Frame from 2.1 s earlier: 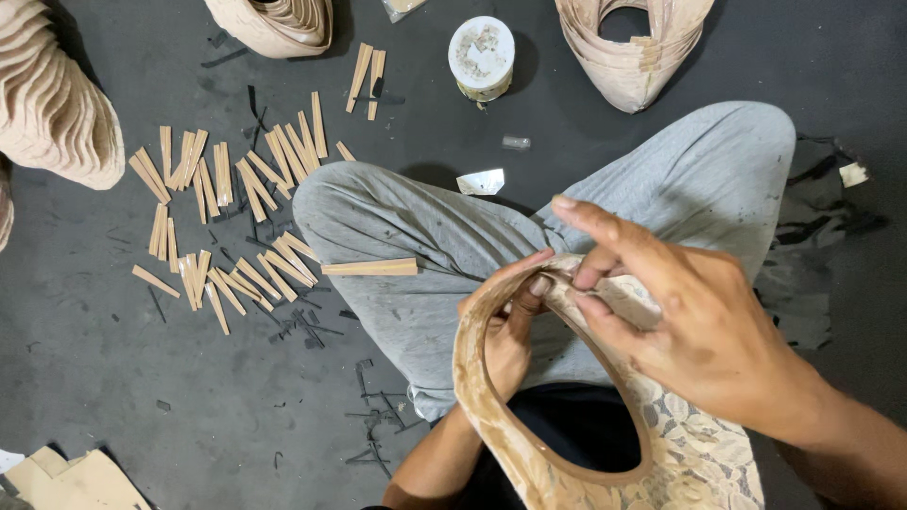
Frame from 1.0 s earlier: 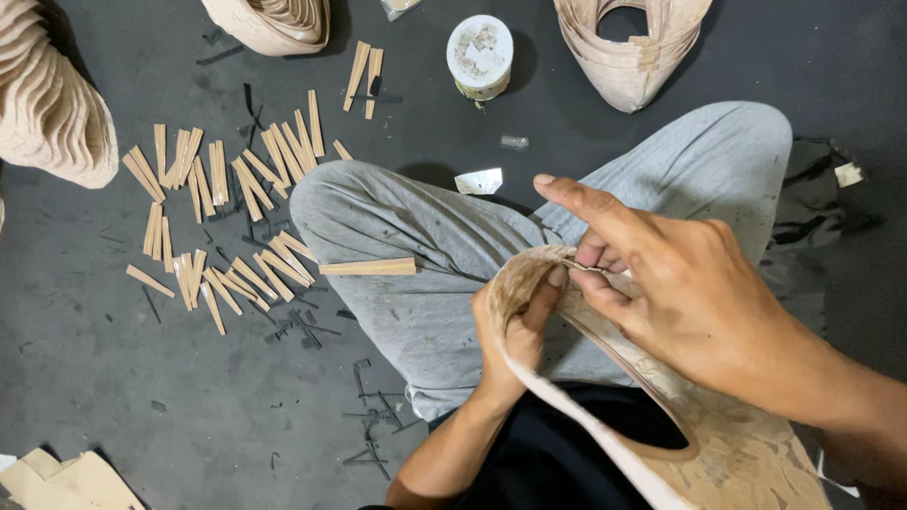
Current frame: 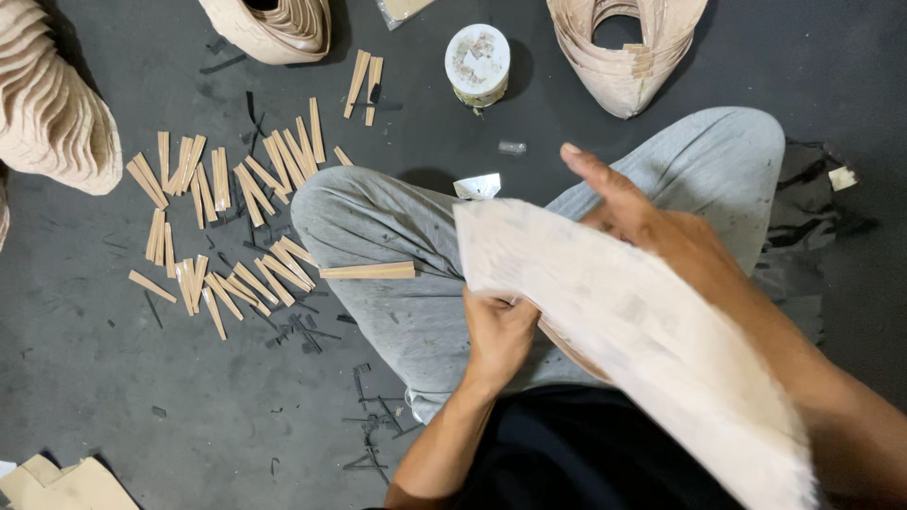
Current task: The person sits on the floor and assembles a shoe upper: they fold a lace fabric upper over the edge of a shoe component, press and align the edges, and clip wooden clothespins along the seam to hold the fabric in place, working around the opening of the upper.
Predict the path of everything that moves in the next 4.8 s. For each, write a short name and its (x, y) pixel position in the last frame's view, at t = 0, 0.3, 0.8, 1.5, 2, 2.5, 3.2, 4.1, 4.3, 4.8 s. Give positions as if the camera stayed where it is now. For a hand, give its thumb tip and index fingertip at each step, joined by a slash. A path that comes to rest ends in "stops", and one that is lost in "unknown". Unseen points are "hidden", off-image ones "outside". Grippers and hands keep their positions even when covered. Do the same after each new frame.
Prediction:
beige lace shoe upper: (638, 333) (681, 352) (617, 353) (568, 277) (565, 268) (571, 205) (555, 202) (390, 242) (591, 311) (559, 336)
left hand: (547, 279)/(548, 267) (552, 279)/(554, 258) (555, 266)/(554, 246) (507, 239)/(503, 213) (519, 249)/(536, 249) (549, 269)/(552, 273) (567, 266)/(574, 248) (530, 227)/(535, 205) (521, 228)/(521, 198) (548, 250)/(550, 246)
right hand: (571, 283)/(573, 156) (570, 262)/(567, 141) (570, 247)/(552, 157) (643, 199)/(675, 79) (599, 261)/(644, 107) (623, 254)/(649, 105) (598, 257)/(600, 126) (680, 244)/(678, 175) (653, 202)/(643, 130) (584, 248)/(592, 145)

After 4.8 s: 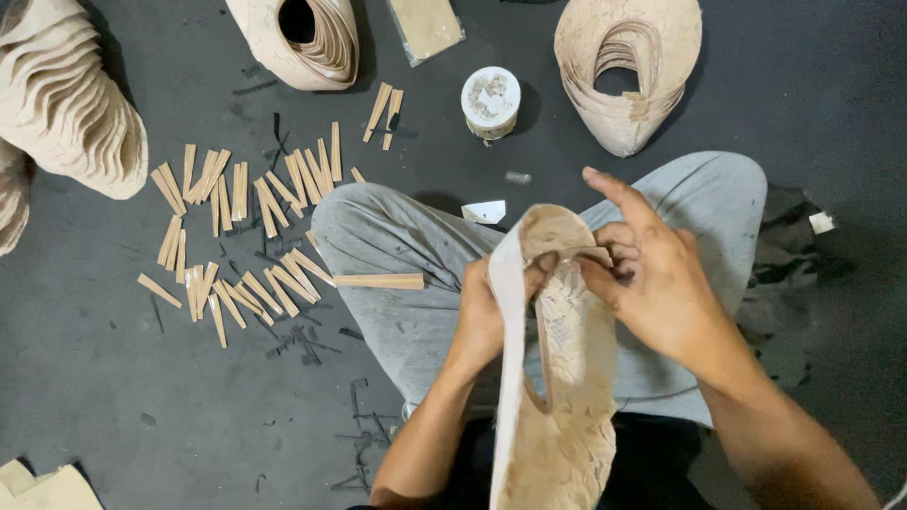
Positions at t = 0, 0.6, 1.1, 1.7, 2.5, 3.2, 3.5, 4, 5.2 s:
beige lace shoe upper: (556, 354) (605, 357) (626, 335) (553, 327) (641, 351) (660, 311) (649, 307) (665, 295) outside
left hand: (548, 272)/(550, 269) (545, 279)/(548, 261) (535, 256)/(548, 254) (535, 272)/(541, 265) (551, 271)/(561, 256) (571, 260)/(581, 238) (564, 251)/(572, 238) (566, 250)/(565, 238) (499, 285)/(528, 292)
right hand: (582, 270)/(591, 176) (574, 257)/(577, 162) (608, 228)/(622, 162) (597, 248)/(602, 197) (598, 263)/(604, 176) (620, 260)/(620, 174) (620, 267)/(617, 180) (627, 249)/(611, 179) (654, 43)/(663, 37)

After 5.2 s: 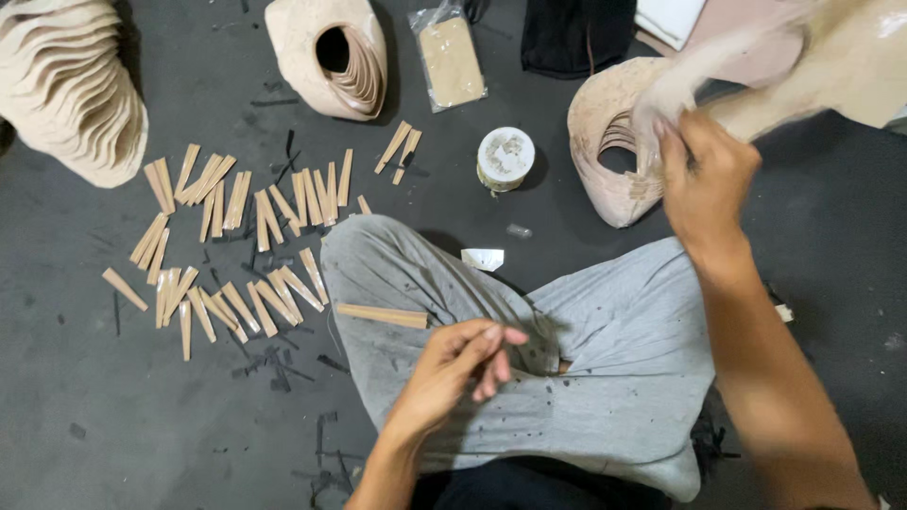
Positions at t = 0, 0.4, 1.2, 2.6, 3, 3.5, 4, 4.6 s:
beige lace shoe upper: (772, 71) (639, 124) stops
beige lace shoe upper: (326, 54) (326, 54) (334, 63) (196, 260) (180, 298) (189, 226) (223, 239) (557, 263)
tan tapered strip: (391, 146) (391, 146) (391, 146) (391, 146) (383, 150) (390, 139) (415, 307) (663, 291)
left hand: (493, 332)/(519, 342) (310, 320)/(337, 320) (346, 98)/(272, 84) (165, 348)/(190, 333) (208, 342)/(181, 332) (238, 291)/(211, 278) (272, 291)/(249, 272) (528, 303)/(523, 266)
right hand: (661, 132)/(669, 127) (599, 153)/(608, 131) (631, 200)/(623, 176) (420, 151)/(388, 138) (398, 151)/(378, 144) (378, 122)/(357, 111) (418, 308)/(399, 282) (598, 286)/(602, 243)

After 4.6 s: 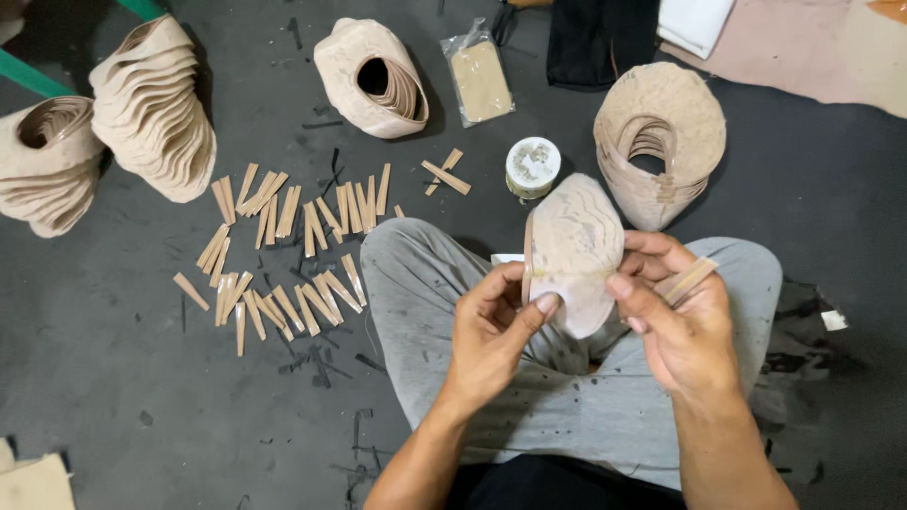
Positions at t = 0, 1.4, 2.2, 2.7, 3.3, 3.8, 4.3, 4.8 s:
beige lace shoe upper: (572, 255) (558, 274) (559, 281) (553, 280) (530, 265) (532, 292) (532, 284) (522, 284)
tan tapered strip: (683, 285) (634, 315) (627, 331) (633, 333) (633, 276) (626, 271) (644, 277) (649, 297)
left hand: (548, 298)/(544, 263) (568, 315)/(566, 275) (570, 334)/(573, 291) (576, 341)/(572, 293) (561, 301)/(548, 268) (549, 306)/(547, 280) (551, 313)/(540, 275) (567, 320)/(538, 284)
right hand: (619, 282)/(622, 241) (645, 321)/(642, 298) (617, 329)/(623, 301) (609, 331)/(613, 301) (656, 295)/(648, 249) (594, 291)/(592, 273) (602, 302)/(606, 276) (601, 314)/(604, 289)

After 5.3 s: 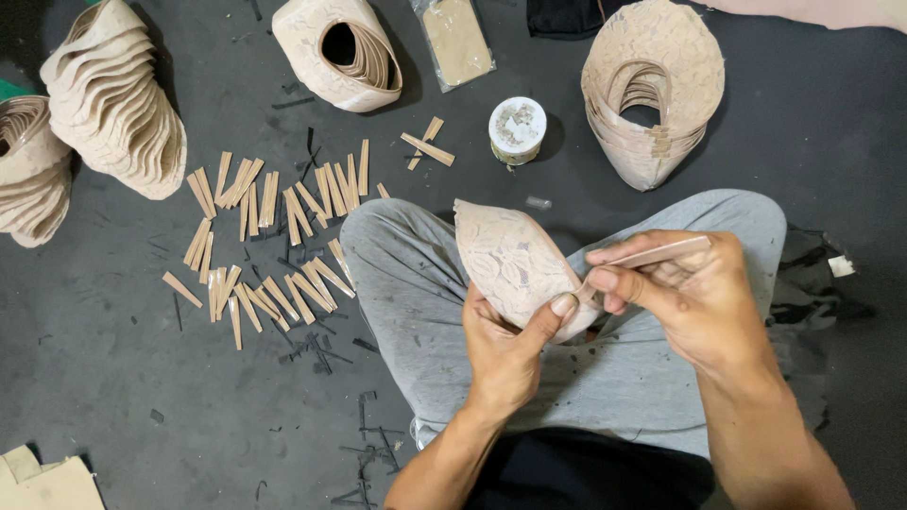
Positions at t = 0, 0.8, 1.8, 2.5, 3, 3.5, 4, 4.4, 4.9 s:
beige lace shoe upper: (522, 266) (501, 251) (510, 252) (627, 159) (663, 172) (732, 294) (713, 308) (710, 301) (691, 331)
tan tapered strip: (648, 258) (596, 218) (570, 283) (555, 236) (580, 238) (582, 265) (552, 266) (558, 267) hidden
left hand: (565, 301)/(537, 262) (551, 278)/(519, 245) (557, 289)/(536, 256) (533, 272)/(522, 219) (540, 261)/(561, 242) (542, 266)/(567, 245) (530, 267)/(520, 231) (537, 272)/(534, 249) (549, 271)/(544, 246)
right hand: (602, 282)/(599, 258) (594, 271)/(628, 201) (574, 298)/(608, 175) (586, 286)/(560, 239) (777, 191)/(776, 158) (743, 197)/(731, 174) (622, 244)/(618, 220) (642, 260)/(639, 233) (613, 273)/(611, 247)

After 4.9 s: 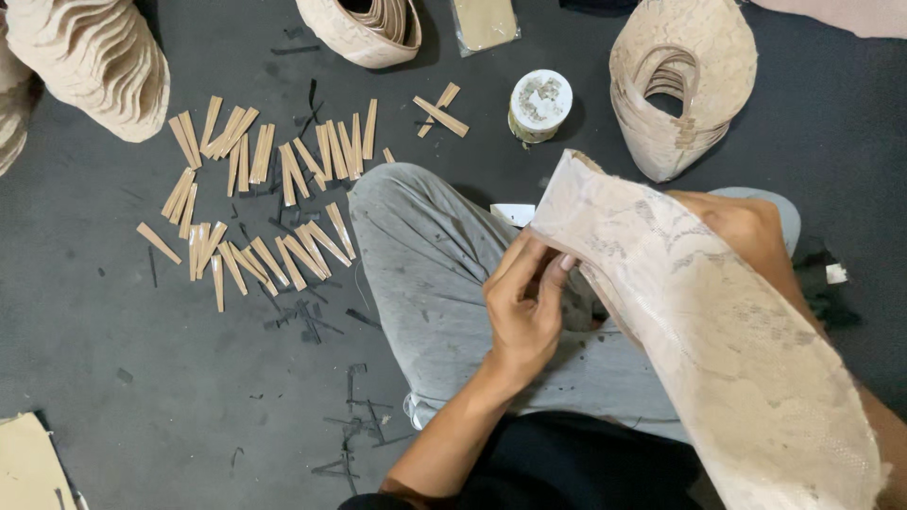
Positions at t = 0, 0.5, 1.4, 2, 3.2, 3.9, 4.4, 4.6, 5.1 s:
beige lace shoe upper: (709, 326) (626, 337) (732, 269) (722, 255) (604, 346) (684, 246) (607, 172) (543, 238) (471, 324)
tan tapered strip: hidden hidden (609, 264) (602, 254) (606, 248) (570, 235) (493, 212) (488, 224) (476, 255)
left hand: (566, 256)/(565, 229) (550, 270)/(555, 255) (565, 256)/(566, 222) (576, 262)/(554, 214) (554, 272)/(541, 258) (575, 244)/(535, 214) (483, 222)/(465, 192) (447, 234)/(435, 212) (453, 259)/(433, 237)
right hand: (635, 262)/(633, 236) (624, 319)/(634, 282) (622, 289)/(611, 269) (627, 297)/(623, 279) (591, 267)/(613, 252) (612, 205)/(621, 187) (520, 190)/(527, 174) (481, 215)/(491, 200) (452, 256)/(462, 244)

